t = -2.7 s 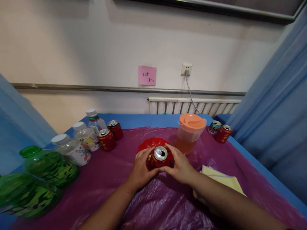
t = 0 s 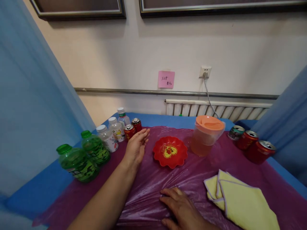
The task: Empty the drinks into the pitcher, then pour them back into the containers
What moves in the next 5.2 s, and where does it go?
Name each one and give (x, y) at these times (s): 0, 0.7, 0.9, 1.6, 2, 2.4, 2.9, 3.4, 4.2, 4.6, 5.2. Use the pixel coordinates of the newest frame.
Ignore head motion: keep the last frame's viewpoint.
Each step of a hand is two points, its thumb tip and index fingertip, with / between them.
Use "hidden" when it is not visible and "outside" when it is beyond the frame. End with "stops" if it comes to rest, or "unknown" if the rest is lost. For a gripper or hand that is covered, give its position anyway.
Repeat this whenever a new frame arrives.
red drink can: (130, 132) (130, 132) (129, 131) (132, 133) (160, 140) (177, 150) (166, 140) (166, 146) (168, 146) stops
clear pitcher with orange lid: (206, 135) (206, 135) (206, 135) (206, 135) (206, 135) (206, 135) (206, 135) (204, 135) (202, 134) (197, 142) (195, 146)
left hand: (148, 133)/(146, 130) (137, 134)/(136, 132) (136, 130)/(132, 124) (135, 134)/(134, 126) (165, 141)/(160, 126) (187, 159)/(179, 134) (172, 146)/(164, 133) (170, 151)/(165, 139) (172, 152)/(166, 140) (171, 154)/(167, 142) (172, 156)/(167, 142)
right hand: (163, 227)/(158, 201) (161, 228)/(156, 202) (164, 221)/(158, 202) (188, 209)/(181, 204) (177, 167)/(180, 145) (177, 160)/(180, 141) (218, 138)/(221, 130) unknown

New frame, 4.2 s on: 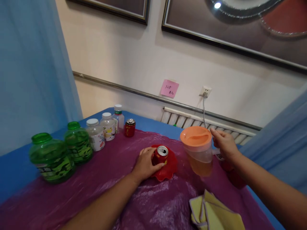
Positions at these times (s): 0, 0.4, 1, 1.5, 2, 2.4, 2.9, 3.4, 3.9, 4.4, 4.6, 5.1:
clear pitcher with orange lid: (198, 151) (192, 157) (190, 161) stops
right hand: (210, 129)/(216, 140) (202, 135)/(210, 146) (194, 137)/(205, 147) (192, 137)/(203, 145) stops

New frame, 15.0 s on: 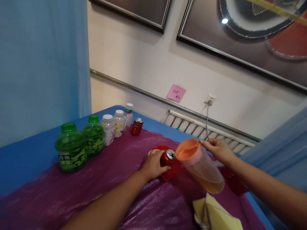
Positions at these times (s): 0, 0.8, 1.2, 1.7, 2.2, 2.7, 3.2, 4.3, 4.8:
red drink can: (168, 159) (168, 159) (168, 159) (169, 158) (169, 155) (170, 154) (175, 158) (217, 172) (263, 191)
clear pitcher with orange lid: (200, 165) (199, 165) (199, 166) (196, 160) (200, 155) (206, 157) stops
left hand: (169, 169)/(168, 155) (169, 169)/(168, 155) (170, 169)/(168, 155) (169, 168)/(168, 152) (168, 164)/(165, 150) (168, 161)/(164, 148) (170, 165)/(168, 151) (170, 159)/(170, 148) (170, 154)/(167, 147)
right hand: (199, 141)/(212, 150) (199, 141)/(212, 150) (199, 142)/(212, 151) (204, 141)/(211, 151) (218, 147)/(218, 156) (236, 165)/(233, 164) (169, 169)/(177, 152) (200, 175)/(205, 163) (251, 185)/(261, 189)

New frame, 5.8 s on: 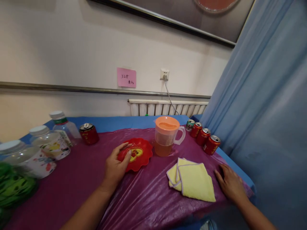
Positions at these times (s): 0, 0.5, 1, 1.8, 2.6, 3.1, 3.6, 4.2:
red can with black rim: (89, 134) (89, 134) (89, 134) (89, 134) (89, 134) (87, 137) (94, 142) (101, 147)
clear water bottle with green label: (66, 130) (66, 130) (66, 130) (66, 130) (66, 130) (66, 130) (63, 135) (59, 142)
left hand: (131, 150)/(128, 143) (122, 147)/(119, 143) (100, 145)/(96, 141) (66, 154)/(73, 150) (60, 214)/(57, 199) (96, 141)/(84, 135) unknown
right hand: (216, 170)/(219, 166) (222, 173)/(223, 166) outside outside (134, 212)/(127, 212) (139, 199)/(135, 202) (138, 199)/(133, 202) (138, 205)/(133, 210)

